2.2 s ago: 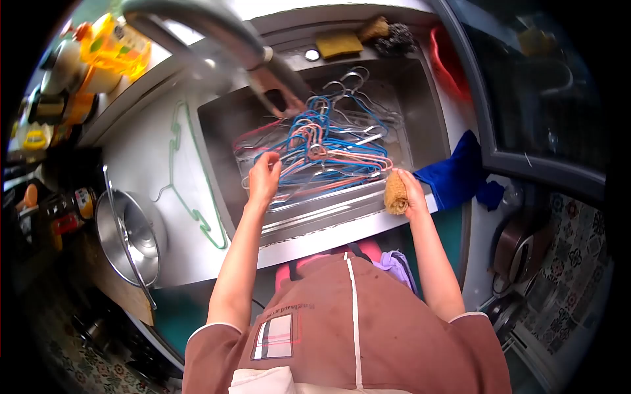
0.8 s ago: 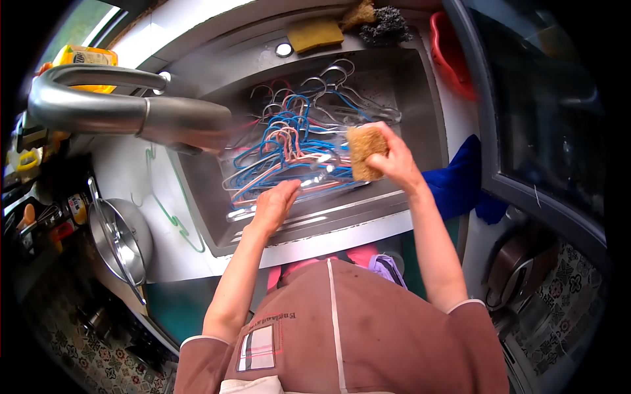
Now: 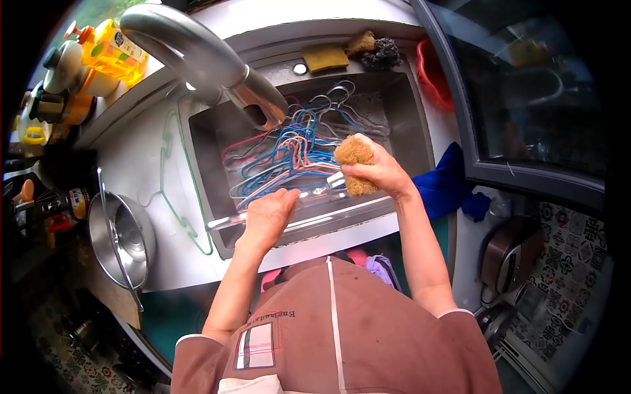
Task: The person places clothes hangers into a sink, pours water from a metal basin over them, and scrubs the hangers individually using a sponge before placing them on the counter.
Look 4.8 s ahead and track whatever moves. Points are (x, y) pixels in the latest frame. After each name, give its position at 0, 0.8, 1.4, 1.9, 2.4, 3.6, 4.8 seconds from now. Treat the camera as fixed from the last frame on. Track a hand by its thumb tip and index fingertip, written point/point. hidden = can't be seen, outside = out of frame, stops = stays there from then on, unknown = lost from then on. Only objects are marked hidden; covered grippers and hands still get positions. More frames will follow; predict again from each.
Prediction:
tan loofah sponge: (356, 165) (369, 180) (352, 176) (332, 172) (326, 176) (343, 190) (326, 198)
silver metal clothes hanger: (304, 196) (297, 213) (306, 201) (303, 195) (299, 195) (283, 194) (290, 206)
left hand: (293, 204)/(295, 198) (290, 213)/(290, 201) (288, 209)/(287, 197) (292, 200)/(290, 192) (288, 200)/(287, 192) (276, 193)/(272, 183) (291, 199)/(288, 191)
right hand: (343, 169)/(341, 150) (360, 179)/(356, 155) (344, 172)/(346, 154) (334, 155)/(342, 134) (320, 157)/(325, 150) (332, 185)/(343, 168) (318, 179)/(327, 169)

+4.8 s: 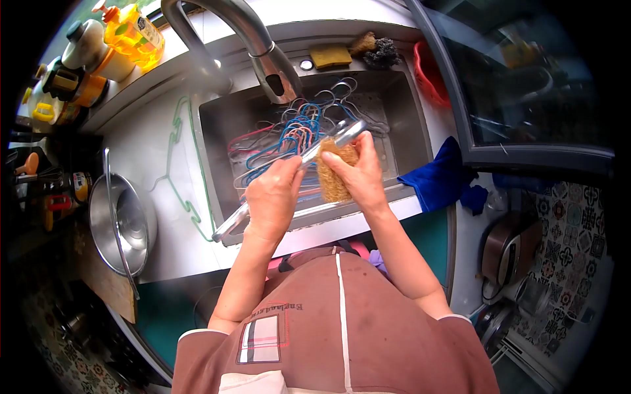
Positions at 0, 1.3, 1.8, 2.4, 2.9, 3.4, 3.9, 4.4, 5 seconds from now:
tan loofah sponge: (335, 169) (333, 180) (344, 182) (330, 180) (382, 170) (375, 154) (347, 160) (327, 167) (354, 167)
silver metal clothes hanger: (306, 163) (306, 172) (308, 173) (303, 171) (308, 165) (313, 163) (321, 152) (313, 160) (303, 164)
left hand: (301, 170)/(298, 163) (301, 181)/(300, 170) (301, 181)/(298, 172) (297, 179)/(294, 170) (292, 175)/(289, 166) (302, 173)/(299, 164) (314, 163)/(311, 156) (306, 168)/(305, 160) (289, 175)/(286, 168)
right hand: (328, 150)/(335, 143) (323, 161)/(321, 156) (329, 171)/(319, 159) (321, 164)/(314, 157) (374, 155)/(377, 156) (374, 156)/(371, 154) (337, 149)/(347, 129) (316, 148)/(316, 148) (346, 147)/(347, 142)

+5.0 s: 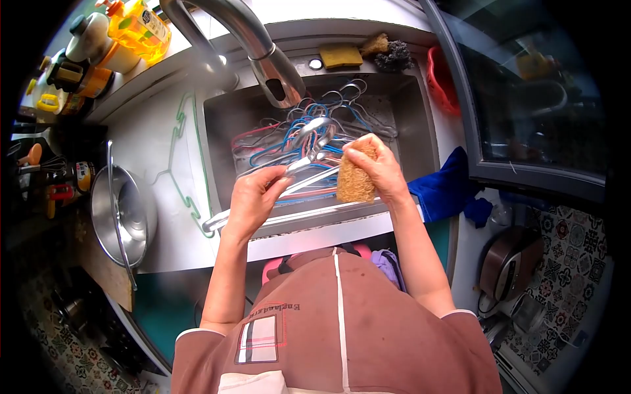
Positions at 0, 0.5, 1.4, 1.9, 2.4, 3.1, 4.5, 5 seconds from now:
tan loofah sponge: (356, 175) (356, 189) (340, 179) (342, 191) (341, 180) (337, 201) (317, 191) (317, 201)
silver metal clothes hanger: (304, 169) (311, 180) (303, 180) (302, 182) (294, 183) (301, 193) (283, 186) (280, 193)
left hand: (288, 180)/(286, 173) (293, 191)/(291, 186) (287, 191)/(284, 180) (283, 190)/(279, 184) (271, 198)/(269, 193) (282, 202)/(282, 192) (263, 201)/(264, 191) (269, 206)/(269, 198)
right hand: (349, 155)/(351, 149) (343, 181)/(341, 173) (324, 156)/(325, 152) (322, 174)/(324, 163) (333, 140)/(326, 144) (318, 190)/(317, 184) (297, 157)/(305, 155) (299, 195)/(301, 187)

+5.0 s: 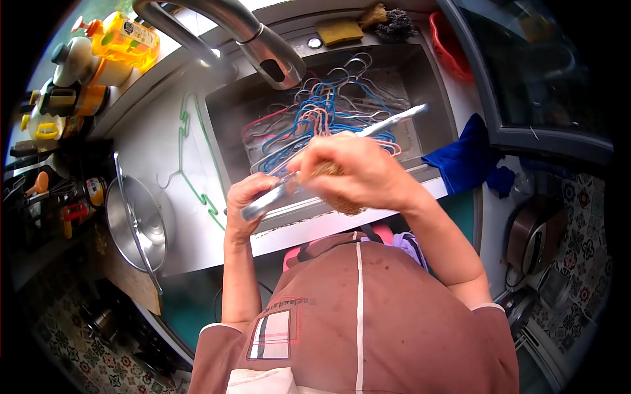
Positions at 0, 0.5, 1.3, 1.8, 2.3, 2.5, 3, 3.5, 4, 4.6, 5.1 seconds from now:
tan loofah sponge: (333, 184) (337, 185) hidden hidden (346, 164) (366, 148) (311, 179) (304, 155) (311, 148) (323, 155) (366, 142)
silver metal clothes hanger: (294, 179) (301, 172) (298, 158) (304, 160) (307, 144) (298, 154) (303, 183) (309, 165) (307, 162) (298, 176) (292, 180)
left hand: (284, 194)/(283, 186) (284, 188)/(281, 184) (281, 189)/(279, 181) (293, 189)/(292, 185) (295, 175)/(286, 171) (296, 168)/(285, 174) (311, 199)/(309, 180) (303, 198)/(301, 183) (301, 186)/(288, 187) (283, 185)/(280, 195) (280, 195)/(270, 198)
right hand: (313, 180)/(314, 171) (310, 163)/(313, 156) (320, 145)/(319, 136) (325, 144)/(326, 137) (334, 141)/(333, 134) (375, 104)/(374, 103) (291, 152)/(295, 143) (290, 179)/(293, 151) (294, 180)/(300, 146) (327, 172)/(324, 150) (364, 161)/(361, 138)

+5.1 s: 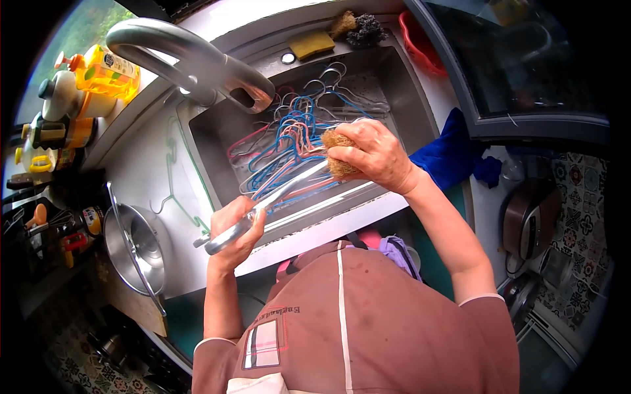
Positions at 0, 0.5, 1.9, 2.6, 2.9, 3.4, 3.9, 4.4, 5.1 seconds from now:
tan loofah sponge: (340, 154) (355, 156) (367, 120) (349, 136) (368, 176) (360, 157) (377, 155) (350, 147) (365, 131)
silver metal clothes hanger: (273, 198) (269, 202) (269, 184) (267, 200) (274, 212) (281, 205) (274, 202) (286, 200) (282, 199)
left hand: (263, 213)/(255, 217) (259, 218)/(250, 221) (256, 204)/(255, 214) (258, 216)/(249, 227) (262, 221)/(251, 231) (278, 219)/(261, 221) (265, 210)/(253, 220) (281, 212)/(267, 217) (269, 210)/(257, 219)
right hand: (341, 172)/(334, 150) (354, 171)/(349, 155) (395, 116)/(364, 104) (346, 161)/(347, 126) (378, 197)/(349, 167) (358, 159)/(355, 144) (376, 176)/(365, 145) (346, 143)/(346, 132) (346, 154)/(340, 146)

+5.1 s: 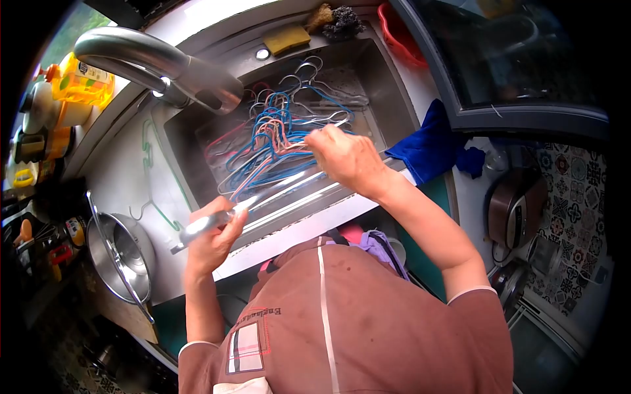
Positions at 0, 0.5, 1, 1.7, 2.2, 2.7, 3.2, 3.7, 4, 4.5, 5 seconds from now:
tan loofah sponge: (340, 127) (353, 113) (342, 131) (271, 159) (264, 154) (292, 170) (330, 197) (382, 194) (371, 191) (369, 157) (344, 159)
silver metal clothes hanger: (256, 201) (237, 200) (240, 199) (238, 188) (244, 172) (268, 157) (281, 145) (290, 153) (273, 170) (249, 186) (228, 185)
left hand: (244, 213)/(232, 223) (223, 217)/(217, 231) (219, 215)/(216, 227) (206, 173)/(211, 184) (211, 149)/(215, 162) (233, 129)/(236, 143) (236, 125)/(247, 133) (252, 132)/(259, 132) (268, 170)/(284, 160) (253, 163)/(270, 167) (241, 165)/(256, 164)
right hand: (321, 151)/(314, 143) (347, 108)/(345, 94) (334, 139)/(333, 118) (282, 137)/(279, 137) (257, 138)/(264, 132) (289, 157)/(292, 148) (324, 193)/(326, 174) (382, 184)/(376, 174) (370, 174)/(354, 175) (371, 145)/(372, 136) (351, 175)/(340, 157)

